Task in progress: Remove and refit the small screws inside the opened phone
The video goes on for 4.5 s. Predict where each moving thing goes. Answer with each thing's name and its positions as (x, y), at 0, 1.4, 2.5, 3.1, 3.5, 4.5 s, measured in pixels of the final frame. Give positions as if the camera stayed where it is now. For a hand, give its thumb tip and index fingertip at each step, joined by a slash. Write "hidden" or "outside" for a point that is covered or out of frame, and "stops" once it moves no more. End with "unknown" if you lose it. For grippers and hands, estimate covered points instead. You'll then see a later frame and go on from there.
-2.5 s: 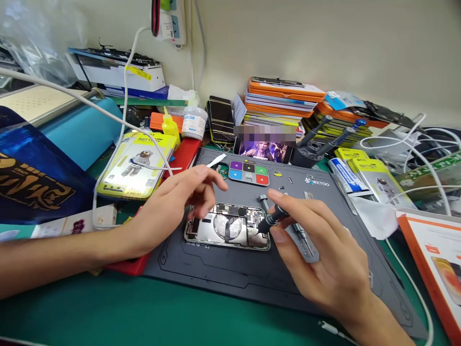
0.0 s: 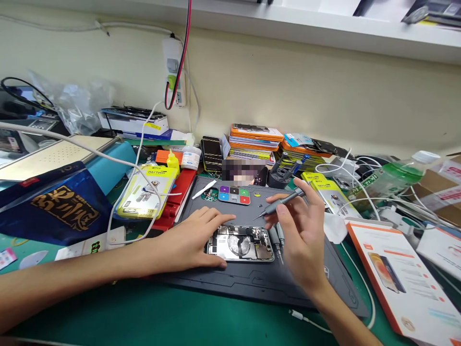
grey precision screwdriver: (281, 203) (213, 209) (219, 207) (213, 209) (219, 205) (221, 213)
left hand: (226, 263)/(236, 217) (205, 218)/(208, 222) (206, 219)/(206, 224) (203, 220)/(205, 225) (206, 219)/(206, 224) (207, 221)/(205, 226)
right hand: (282, 204)/(291, 179) (220, 217)/(208, 192) (219, 217)/(218, 188) (220, 222)/(208, 192) (217, 217)/(220, 186) (219, 227)/(219, 194)

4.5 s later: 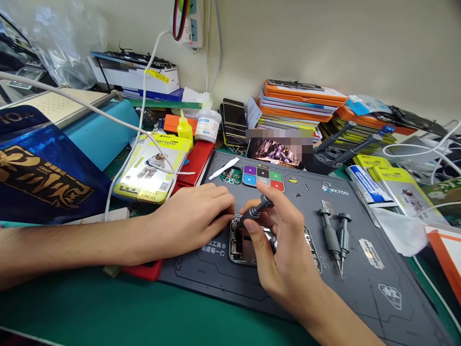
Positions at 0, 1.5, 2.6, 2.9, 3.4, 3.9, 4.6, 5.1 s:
grey precision screwdriver: (257, 209) (258, 227) (242, 245) (242, 242) (265, 212) (278, 205) stops
left hand: (230, 212)/(227, 218) (234, 217)/(231, 222) (233, 214)/(230, 222) (231, 212)/(230, 221) (234, 213)/(234, 216) (240, 235)/(240, 237) (240, 233)/(239, 235) (243, 231)/(243, 235)
right hand: (249, 225)/(259, 181) (251, 240)/(259, 196) (238, 253)/(225, 228) (250, 265)/(229, 221) (253, 222)/(262, 182) (276, 204)/(289, 169) (279, 201)/(297, 171) (281, 195)/(295, 170)

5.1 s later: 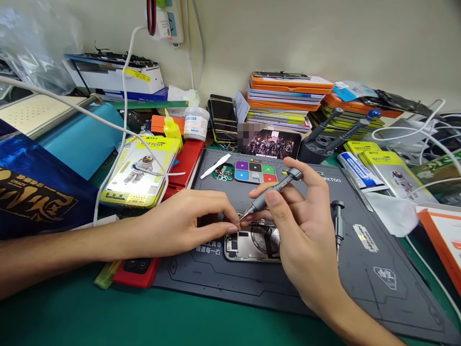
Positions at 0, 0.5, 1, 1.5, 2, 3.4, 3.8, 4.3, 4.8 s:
grey precision screwdriver: (271, 194) (276, 194) (275, 193) (273, 194) (269, 195) (412, 199) (366, 247) (342, 237) (339, 250)
left hand: (236, 227)/(237, 231) (238, 227)/(236, 231) (237, 227)/(237, 231) (238, 230)/(237, 233) (238, 233)/(241, 238) (241, 226)/(234, 236) (241, 220)/(225, 236) (240, 220)/(220, 237) (233, 226)/(225, 238)
right hand: (271, 188)/(284, 161) (274, 193)/(294, 161) (276, 190)/(291, 162) (272, 189)/(287, 162) (272, 189)/(282, 161) unknown

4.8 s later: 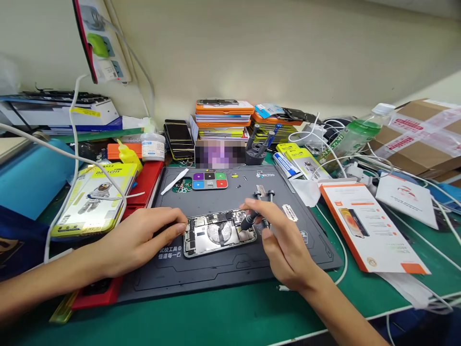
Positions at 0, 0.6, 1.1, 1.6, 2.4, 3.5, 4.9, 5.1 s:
grey precision screwdriver: (250, 220) (263, 214) (273, 210) (259, 213) (254, 215) (274, 208) (248, 212) (251, 209)
left hand: (185, 225)/(182, 238) (235, 229)/(236, 234) (231, 232)/(233, 237) (230, 203)/(223, 220) (230, 197)/(226, 208) (233, 224)/(234, 231) (234, 208)/(227, 225) (233, 216)/(227, 232)
right hand: (262, 227)/(248, 201) (261, 221)/(271, 190) (267, 216)/(280, 188) (257, 221)/(264, 192) (252, 226)/(257, 194) (263, 213)/(282, 182) (255, 223)/(250, 191) (247, 222)/(254, 188)

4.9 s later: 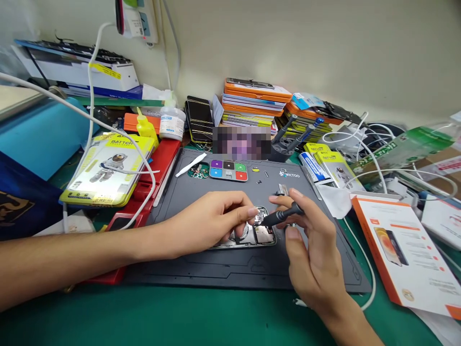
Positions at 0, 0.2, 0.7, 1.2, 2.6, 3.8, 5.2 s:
grey precision screwdriver: (279, 216) (282, 214) (306, 215) (319, 216) (319, 249) (312, 249) (327, 243)
left hand: (263, 208)/(250, 225) (259, 217)/(248, 233) (253, 233)/(251, 245) (253, 236)/(254, 243) (258, 267)/(254, 271) (258, 268)/(256, 270) (260, 263)/(254, 272)
right hand: (281, 229)/(292, 193) (272, 226)/(297, 190) (295, 222)/(326, 183) (309, 222)/(346, 188) (311, 251)/(352, 221) (295, 247)/(334, 223) (296, 244)/(351, 217)

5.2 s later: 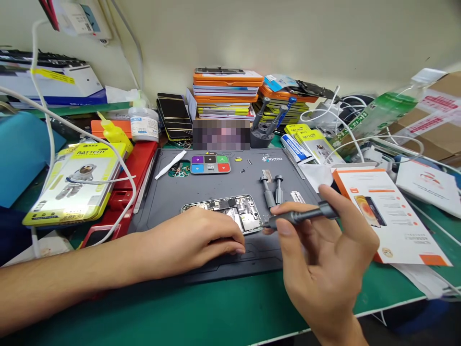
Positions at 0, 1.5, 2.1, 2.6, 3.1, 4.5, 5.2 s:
grey precision screwdriver: (301, 216) (253, 196) (253, 198) (254, 198) (280, 226) stops
right hand: (276, 223)/(318, 187) (262, 202)/(253, 169) (262, 202)/(255, 166) (253, 206)/(259, 170) (277, 232)/(308, 193) (282, 229)/(308, 192) (280, 227)/(306, 193)

